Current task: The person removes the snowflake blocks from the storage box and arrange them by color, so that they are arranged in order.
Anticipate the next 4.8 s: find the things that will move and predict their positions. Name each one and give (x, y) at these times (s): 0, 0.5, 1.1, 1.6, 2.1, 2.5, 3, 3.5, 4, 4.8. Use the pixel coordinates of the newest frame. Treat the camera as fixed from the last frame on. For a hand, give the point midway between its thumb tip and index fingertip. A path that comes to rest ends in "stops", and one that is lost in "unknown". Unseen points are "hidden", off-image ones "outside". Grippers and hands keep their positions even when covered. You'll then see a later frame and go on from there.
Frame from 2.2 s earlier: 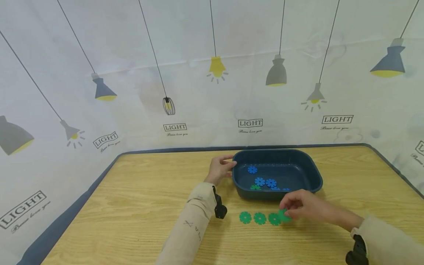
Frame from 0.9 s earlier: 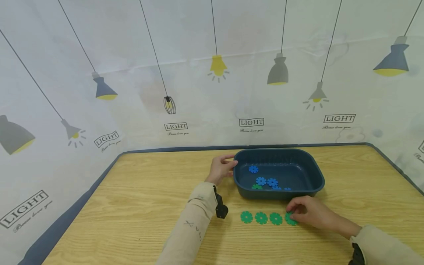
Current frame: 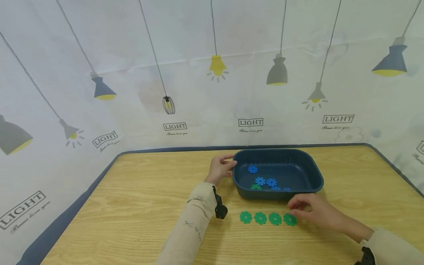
right hand: (285, 206) (270, 181) (251, 172) (250, 180) (252, 183) (253, 184) stops

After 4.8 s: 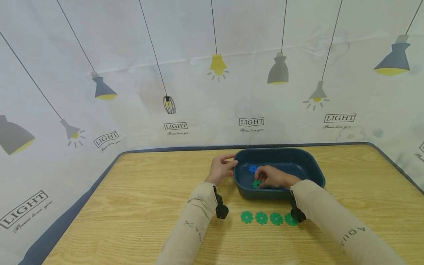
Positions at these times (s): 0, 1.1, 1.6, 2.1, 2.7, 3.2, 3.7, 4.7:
green snowflake block: (257, 184) (270, 179) (286, 179) (299, 191) (305, 204) (305, 217) stops
right hand: (256, 182) (267, 173) (281, 172) (293, 184) (300, 197) (300, 208) (300, 210) (305, 208)

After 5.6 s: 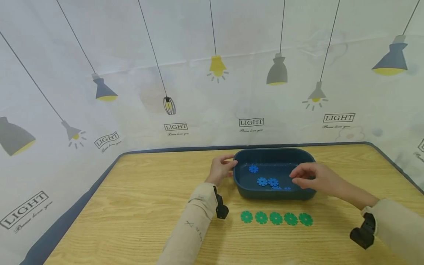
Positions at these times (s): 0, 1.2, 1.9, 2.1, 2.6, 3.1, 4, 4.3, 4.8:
blue snowflake block: (273, 182) (273, 182) (272, 182) (272, 182) (274, 182) (275, 179) (273, 177) (268, 186) (258, 216)
right hand: (288, 178) (267, 177) (268, 181) (269, 181) (270, 181) (271, 176) (268, 173) (265, 181) (254, 209)

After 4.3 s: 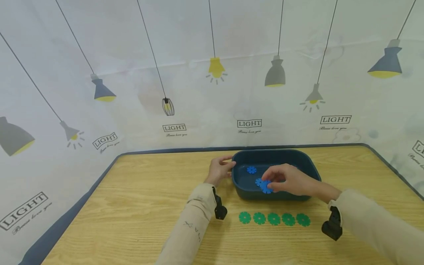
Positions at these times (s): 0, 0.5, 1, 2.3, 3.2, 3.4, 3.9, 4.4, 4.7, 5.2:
blue snowflake block: (266, 187) (256, 216) (250, 231) (246, 234) stops
right hand: (263, 182) (252, 210) (247, 223) (243, 224) (255, 183) (257, 178) (257, 171) (258, 175) (257, 177) (257, 180)

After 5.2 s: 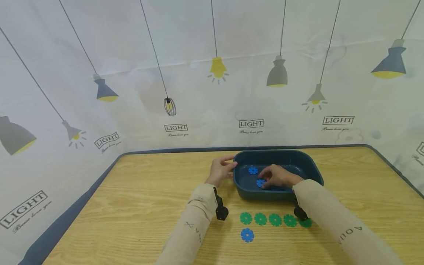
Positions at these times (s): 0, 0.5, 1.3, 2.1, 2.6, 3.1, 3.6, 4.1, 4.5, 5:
blue snowflake block: (261, 183) (262, 183) (264, 181) (266, 179) (269, 180) (268, 204) (264, 222) (265, 233) stops
right hand: (259, 181) (261, 181) (262, 177) (264, 174) (266, 174) (264, 197) (261, 215) (261, 224) stops

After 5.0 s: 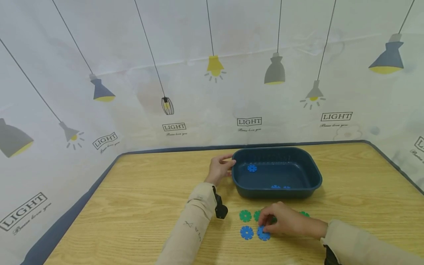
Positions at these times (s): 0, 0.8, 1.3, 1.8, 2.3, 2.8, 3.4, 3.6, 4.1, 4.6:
blue snowflake block: (252, 168) (252, 168) (252, 168) (252, 168) (252, 168) (250, 169) (248, 171) (249, 172) (248, 176) (249, 177)
right hand: (259, 224) (257, 202) (250, 167) (250, 156) (250, 162) (249, 163) (247, 168) (247, 169) (247, 173) (249, 174)

